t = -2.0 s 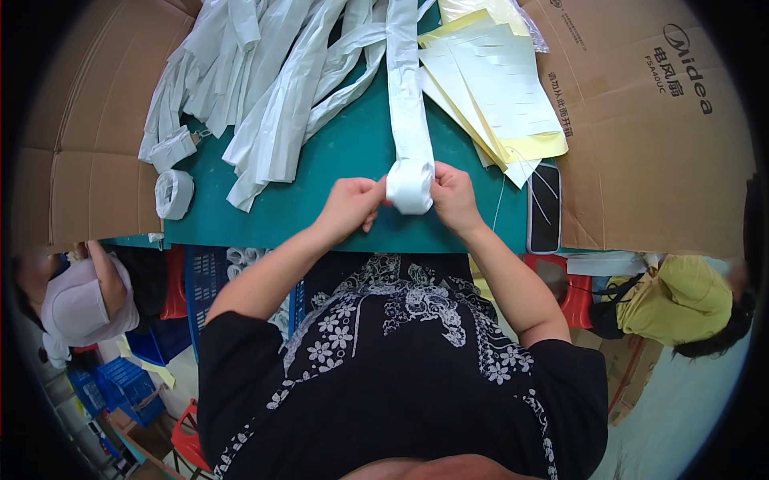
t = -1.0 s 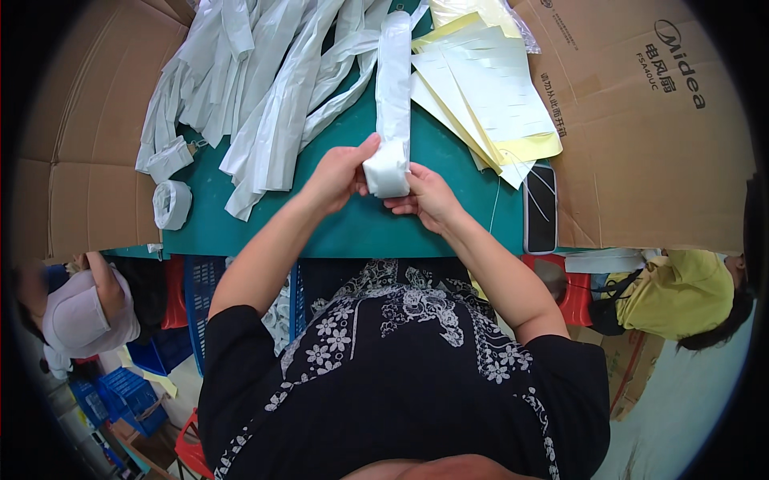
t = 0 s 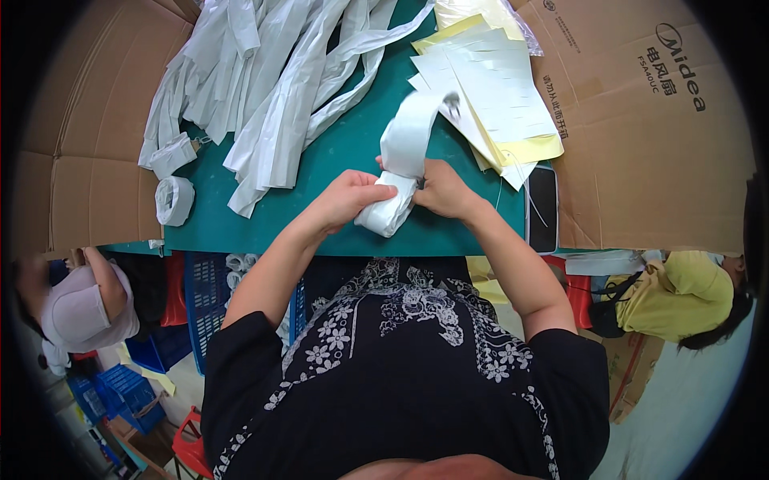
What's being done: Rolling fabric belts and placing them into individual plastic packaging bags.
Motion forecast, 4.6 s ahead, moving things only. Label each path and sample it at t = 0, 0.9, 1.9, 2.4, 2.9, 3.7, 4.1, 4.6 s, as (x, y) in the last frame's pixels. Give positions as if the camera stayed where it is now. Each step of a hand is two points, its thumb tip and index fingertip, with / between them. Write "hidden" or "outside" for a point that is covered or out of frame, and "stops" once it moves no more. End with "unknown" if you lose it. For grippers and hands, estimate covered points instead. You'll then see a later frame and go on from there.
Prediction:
white wrapped belt with metal clasp: (393, 192) (405, 146) (538, 168) (606, 136) (600, 131) (552, 117) (516, 106) (445, 128)
white adhesive strip: hidden hidden hidden (535, 131) (529, 121) (495, 108) (363, 83) (442, 157)
left hand: (392, 192)/(394, 201) (406, 140)/(416, 124) (465, 116)/(459, 124) (533, 144)/(526, 130) (521, 141)/(522, 128) (493, 93)/(491, 89) (367, 53)/(373, 53) (435, 148)/(438, 136)
right hand: (405, 190)/(388, 163) (414, 139)/(401, 132) (538, 190)/(541, 166) (615, 162)/(610, 141) (608, 155)/(602, 136) (547, 130)/(546, 119) (509, 120)/(525, 110) (450, 152)/(449, 137)

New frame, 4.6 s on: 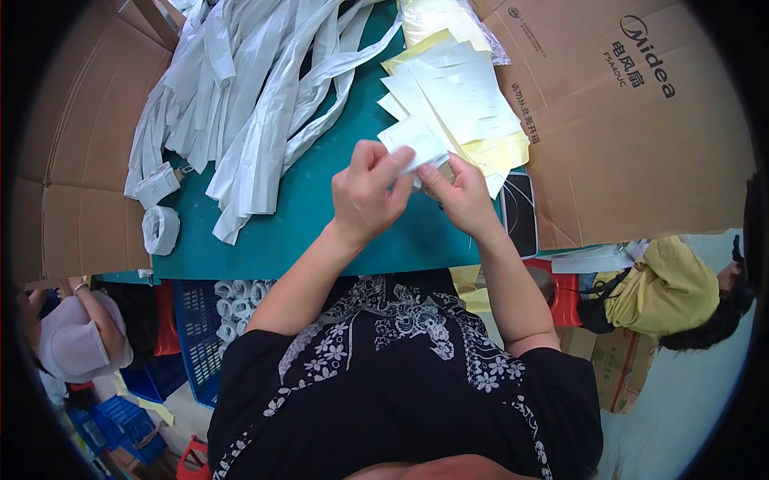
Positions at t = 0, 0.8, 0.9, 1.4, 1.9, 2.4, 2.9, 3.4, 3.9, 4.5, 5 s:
white wrapped belt with metal clasp: (415, 146) (390, 162) (386, 168) (385, 160) (364, 193) (359, 180) (359, 170) (385, 163) (392, 173) (390, 214) (393, 216)
white adhesive strip: (412, 175) (366, 197) (360, 194) (377, 198) (363, 192) (361, 176) (360, 170) (388, 179) (392, 169) (389, 205) (392, 202)
left hand: (406, 167)/(407, 155) (385, 198)/(372, 185) (382, 194)/(367, 180) (388, 207)/(388, 188) (378, 244)/(382, 194) (367, 232)/(366, 193) (342, 209)/(362, 180) (375, 195)/(350, 183) (391, 192)/(393, 177) (382, 223)/(397, 204) (393, 220)/(395, 203)
right hand: (421, 169)/(420, 154) (417, 181)/(410, 168) (414, 188)/(407, 173) (402, 195)/(400, 172) (386, 233)/(371, 216) (376, 228)/(386, 170) (368, 216)/(382, 171) (389, 198)/(403, 177) (397, 201)/(403, 179) (395, 187)/(385, 207) (399, 186)/(393, 204)

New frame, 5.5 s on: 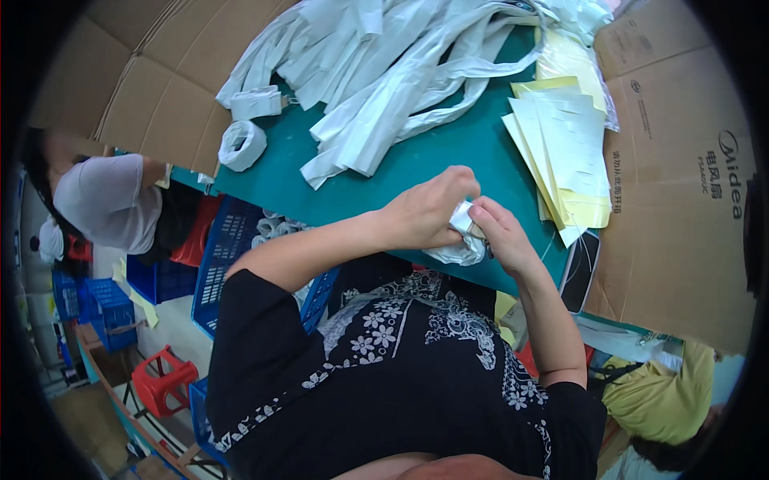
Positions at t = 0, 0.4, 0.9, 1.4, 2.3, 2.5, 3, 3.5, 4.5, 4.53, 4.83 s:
white wrapped belt with metal clasp: (459, 238) (233, 77) (229, 94) stops
white wrapped belt with metal clasp: (411, 78) (411, 78) (422, 66) (460, 119) (492, 141) (494, 150) (491, 164) (491, 181) (489, 176) (490, 175) (466, 175)
left hand: (463, 229)/(473, 198) (230, 71)/(220, 78) (405, 116)/(384, 109) (429, 169)/(428, 172) (451, 251)/(448, 250) (450, 257)/(440, 256) (424, 267)/(428, 238) (432, 281)/(456, 284) (427, 278)/(435, 272) (424, 271)/(427, 264) (408, 266)/(406, 265)
right hand: (473, 206)/(461, 211) (485, 172)/(476, 173) (430, 114)/(426, 122) (469, 94)/(457, 96) (506, 146)/(470, 143) (481, 159)/(474, 161) (480, 166)/(477, 169) (482, 177)/(474, 172) (485, 171)/(472, 165) (495, 167)/(474, 162) (473, 164)/(465, 163)

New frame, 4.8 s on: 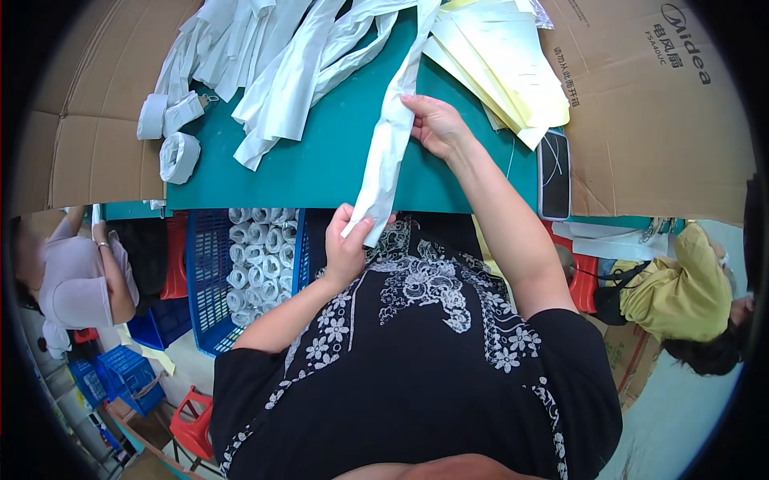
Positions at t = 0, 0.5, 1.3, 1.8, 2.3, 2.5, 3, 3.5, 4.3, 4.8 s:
white wrapped belt with metal clasp: (398, 106) (406, 107) (410, 95) (414, 102) (341, 29) (384, 9) (458, 36) (440, 58) (430, 82) (425, 90)
left hand: (367, 216)/(365, 216) (367, 236)/(357, 205) (389, 179)/(408, 162) (393, 214)/(407, 208) (171, 265)/(179, 258) (273, 200)/(271, 188) (418, 142)/(432, 131) (383, 153)/(385, 136) (390, 186)/(386, 190) (399, 217)/(392, 223)
right hand: (404, 95)/(397, 97) (404, 95)/(410, 96) (404, 85)/(408, 88) (413, 53)/(401, 55) outside outside (497, 20)/(512, 36) (437, 94)/(414, 94) (426, 99)/(411, 99) (420, 101)/(411, 103)

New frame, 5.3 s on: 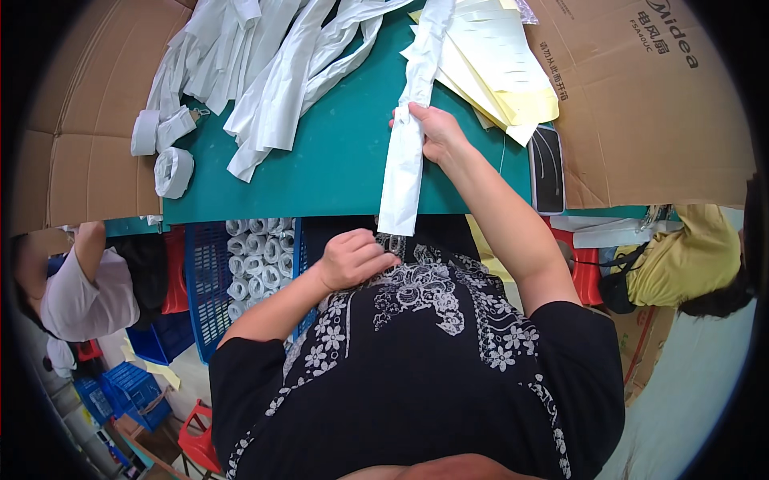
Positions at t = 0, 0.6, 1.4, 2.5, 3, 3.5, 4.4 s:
white wrapped belt with metal clasp: (415, 102) (419, 105) (417, 106) (420, 135) (417, 154) (399, 180) (411, 132)
left hand: (387, 255)/(388, 253) (400, 223)/(422, 217) (403, 202)/(408, 202) (385, 128)/(391, 144) (401, 197)/(416, 189) (381, 258)/(395, 252) (384, 197)/(396, 188)
right hand: (410, 103)/(398, 108) (422, 62)/(408, 65) (411, 131)/(405, 133) (422, 150)/(412, 149) (434, 148)/(404, 133) (416, 30)/(403, 34) (446, 83)/(464, 111)

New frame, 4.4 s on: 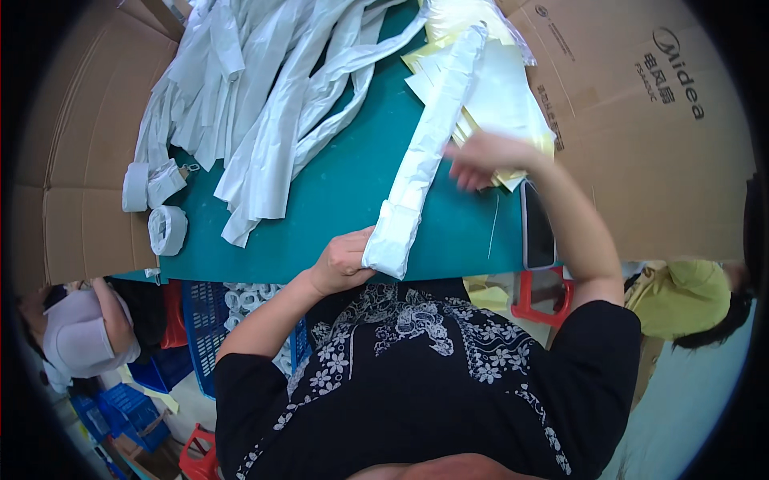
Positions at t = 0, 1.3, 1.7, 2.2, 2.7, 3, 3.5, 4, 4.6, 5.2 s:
white wrapped belt with metal clasp: (406, 198) (422, 212) (416, 214) (413, 234) (422, 197) (487, 193) (590, 163) (575, 145) (576, 145) (537, 135)
white adhesive strip: hidden hidden hidden hidden hidden hidden (526, 126) (526, 127) (519, 119) (496, 129)
left hand: (380, 264)/(391, 257) (396, 250)/(410, 222) (414, 242)/(414, 236) (409, 210)/(422, 212) (432, 209)/(428, 182) (459, 158)/(462, 168) (519, 143)/(510, 135) (521, 137)/(516, 128) (517, 125)/(517, 122) (496, 125)/(495, 107)
right hand: (443, 142)/(461, 168) (422, 210)/(406, 205) (423, 218)/(416, 188) (430, 212)/(412, 204) (424, 237)/(437, 201) (491, 218)/(508, 184) (604, 188)/(592, 166) (592, 162)/(578, 144) (589, 161)/(578, 142) (545, 141)/(535, 131)

